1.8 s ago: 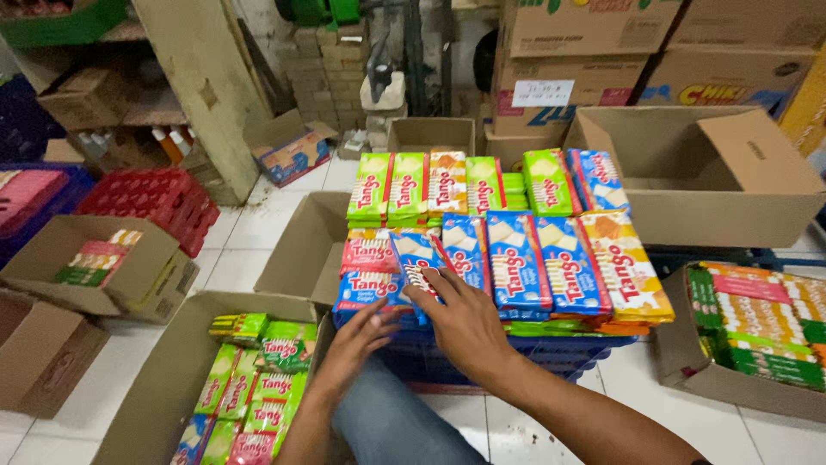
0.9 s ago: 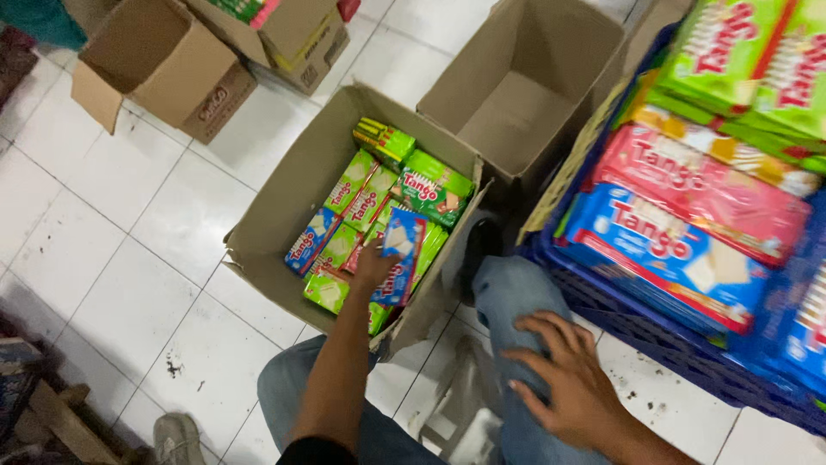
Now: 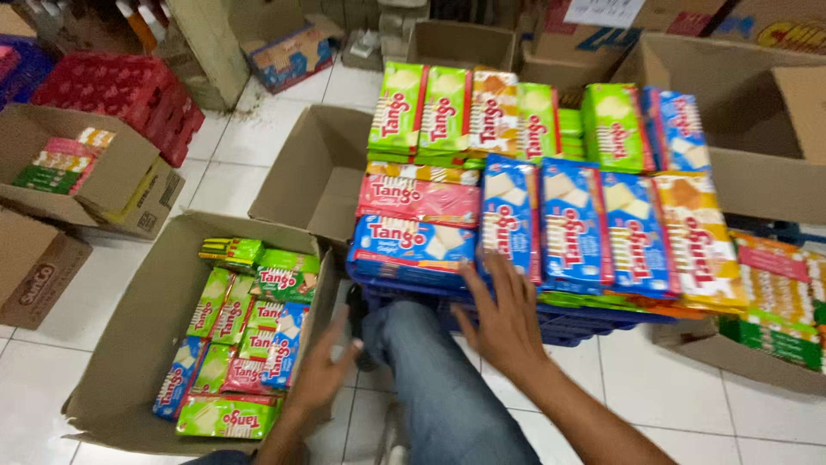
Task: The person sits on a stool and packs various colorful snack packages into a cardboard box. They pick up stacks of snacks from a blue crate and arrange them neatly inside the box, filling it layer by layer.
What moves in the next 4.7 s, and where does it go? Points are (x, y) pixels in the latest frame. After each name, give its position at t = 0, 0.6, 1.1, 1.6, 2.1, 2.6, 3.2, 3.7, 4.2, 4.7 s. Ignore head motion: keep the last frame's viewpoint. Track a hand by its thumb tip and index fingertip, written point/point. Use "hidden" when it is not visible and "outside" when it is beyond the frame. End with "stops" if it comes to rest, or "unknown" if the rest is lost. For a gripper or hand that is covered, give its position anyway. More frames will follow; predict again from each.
blue Tango wafer pack: (573, 222) (573, 222) (573, 222) (573, 222) (609, 204) (263, 335) (292, 322) (285, 339) stops
blue Tango wafer pack: (636, 234) (636, 234) (636, 234) (636, 234) (636, 234) (636, 234) (636, 234) (636, 234) (642, 239) (327, 333)
left hand: (358, 343)/(345, 307) (415, 350)/(413, 316) (432, 306)/(407, 277) (428, 303)/(410, 274) (434, 320)/(420, 290) (272, 338)/(260, 335) (296, 345)/(284, 325) (362, 322)/(356, 296) (465, 377)/(471, 371) (333, 343)/(312, 320)
right hand: (457, 308)/(463, 264) (483, 297)/(475, 268) (501, 275)/(497, 241) (534, 305)/(542, 225) (635, 255)/(645, 211) (345, 376)/(323, 341) (338, 385)/(329, 359) (414, 334)/(405, 323) (648, 303)/(642, 263) (372, 438)/(344, 405)

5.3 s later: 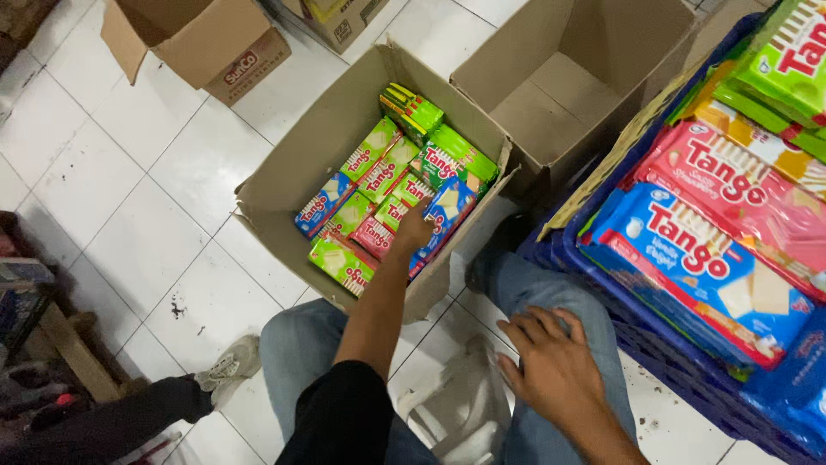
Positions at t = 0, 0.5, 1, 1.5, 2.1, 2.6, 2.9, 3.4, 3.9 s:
blue Tango wafer pack: (445, 216) (483, 199) (446, 223) (446, 223) (446, 223) hidden hidden hidden hidden
yellow and white Tango wafer pack: hidden hidden outside outside (401, 274) (447, 216) (481, 201) (522, 286) (522, 286)
left hand: (431, 221)/(430, 198) (484, 213)/(469, 185) (662, 458)/(670, 434) outside/(675, 454) (412, 289)/(401, 271) (440, 229)/(424, 200) (469, 205)/(453, 177) outside outside
right hand: (500, 359)/(498, 325) (572, 358)/(568, 337) outside outside (493, 377)/(485, 345) (492, 352)/(487, 327) (552, 358)/(545, 341) outside outside

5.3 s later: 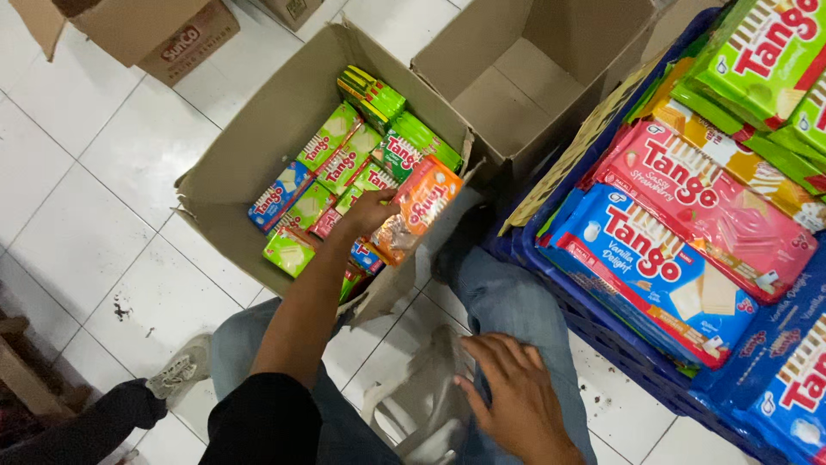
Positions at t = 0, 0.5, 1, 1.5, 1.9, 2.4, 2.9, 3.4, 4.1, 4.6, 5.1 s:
stack of orange Tango wafer packs: (417, 209) (441, 190) (413, 211) stops
stack of orange Tango wafer packs: outside outside outside outside outside (280, 257) (331, 264) (336, 253) stops
stack of blue Tango wafer packs: outside outside outside outside outside outside outside outside outside outside (820, 422)
left hand: (400, 206)/(397, 192) (467, 212)/(454, 177) outside outside outside (274, 256)/(269, 250) (324, 273)/(320, 272) (347, 273)/(326, 262) outside/(738, 453) outside outside/(752, 376)
right hand: (456, 378)/(460, 341) (515, 404)/(509, 382) outside outside outside (433, 382)/(428, 326) (425, 373)/(419, 325) (440, 382)/(430, 343) outside outside outside

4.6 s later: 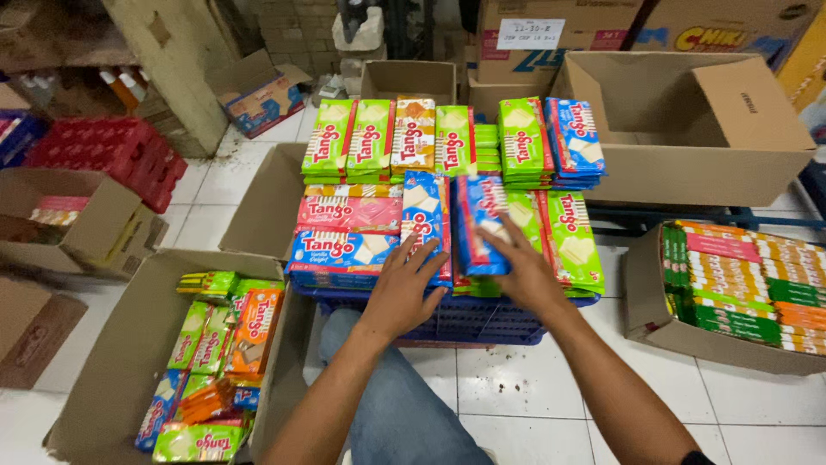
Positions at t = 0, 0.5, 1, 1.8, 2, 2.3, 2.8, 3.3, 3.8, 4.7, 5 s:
stack of blue Tango wafer packs: (481, 223) (395, 262) (172, 425) (178, 438) (181, 447) stops
stack of blue Tango wafer packs: (425, 222) (425, 222) (425, 222) (425, 222) (425, 222) (425, 222) (431, 234) (211, 360) (125, 349) (138, 425) (102, 420)
left hand: (444, 290)/(447, 255) (342, 294)/(340, 260) (161, 412)/(140, 441) (190, 411)/(158, 411) (227, 370)/(218, 363) (329, 311)/(325, 284) (363, 307)/(350, 274) (199, 370)/(186, 356) (62, 360)/(70, 360) (77, 407)/(82, 408) (51, 443)/(49, 445)
right hand: (486, 278)/(474, 230) (409, 332)/(392, 290) (272, 412)/(234, 387) (259, 400)/(249, 384) (263, 396)/(253, 384) (361, 311)/(352, 279) (408, 297)/(413, 245) (238, 453)/(203, 401) (110, 348)/(119, 329) (137, 420)/(114, 426) (148, 410)/(115, 407)

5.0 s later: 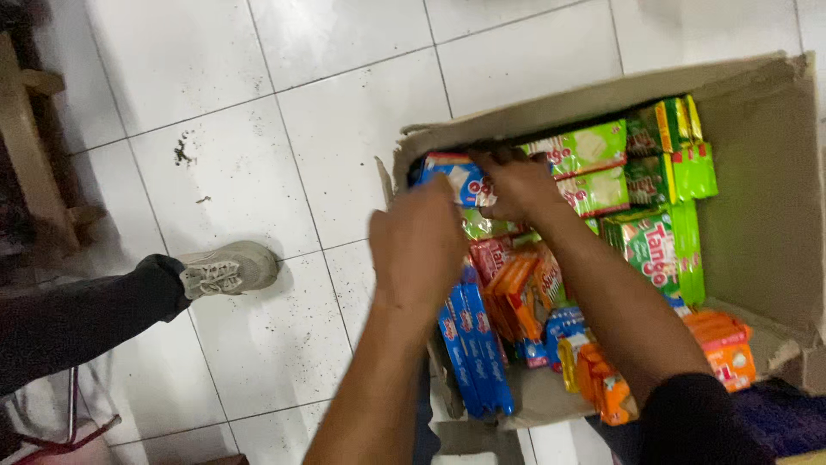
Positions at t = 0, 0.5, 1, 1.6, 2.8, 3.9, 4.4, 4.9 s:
stack of orange Tango wafer packs: (523, 294) (523, 294) (523, 294) (524, 298) (587, 187) (617, 160) (597, 149) (589, 151)
stack of blue Tango wafer packs: (462, 181) (493, 183) (478, 178) (475, 170) (467, 177) (462, 177) (463, 172) (461, 170)
left hand: (448, 220)/(442, 210) (431, 221)/(427, 203) (493, 211)/(496, 193) (473, 172)/(482, 152) (466, 174)/(469, 161) (463, 178)/(465, 158) (455, 185)/(466, 156) (456, 186)/(465, 157)
right hand: (484, 217)/(469, 156) (465, 180)/(525, 204) (531, 249)/(517, 213) (554, 321)/(513, 271) (599, 151)/(659, 145) (602, 190)/(577, 146) (576, 155)/(554, 125) (559, 172)/(541, 127)

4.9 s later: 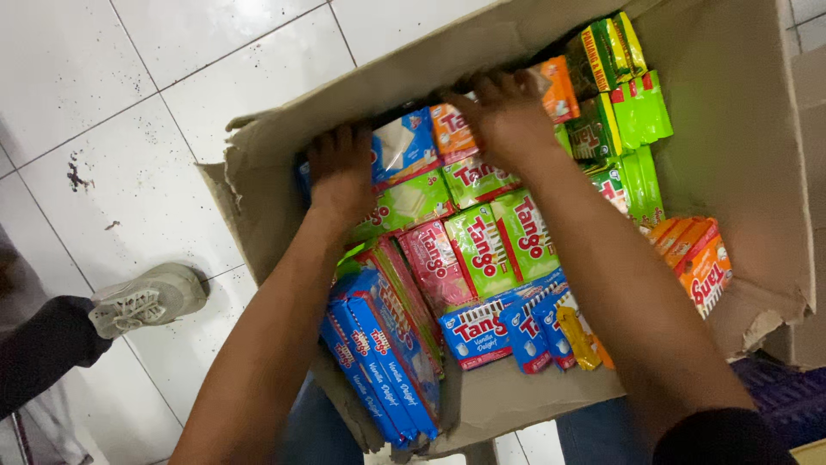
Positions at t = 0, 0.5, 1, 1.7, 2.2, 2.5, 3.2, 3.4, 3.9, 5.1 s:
blue Tango wafer pack: (556, 323) (556, 323) (544, 315) (518, 298) (697, 16) (652, 36) (615, 53) (599, 39) (594, 56) (598, 57)
left hand: (363, 175)/(364, 139) (392, 198)/(368, 139) outside/(523, 401) (516, 409)/(504, 274) (474, 270)/(412, 159) (396, 271)/(351, 174) (367, 266)/(332, 180) (368, 267)/(332, 183) (368, 271)/(343, 186) (391, 276)/(381, 206)
right hand: (480, 142)/(443, 89) (489, 152)/(471, 99) (511, 333)/(503, 325) (530, 303)/(507, 232) (748, 28)/outside (687, 37)/outside (620, 79)/(631, 7) (593, 63)/(595, 2) (590, 82)/(588, 24) (578, 86)/(597, 32)

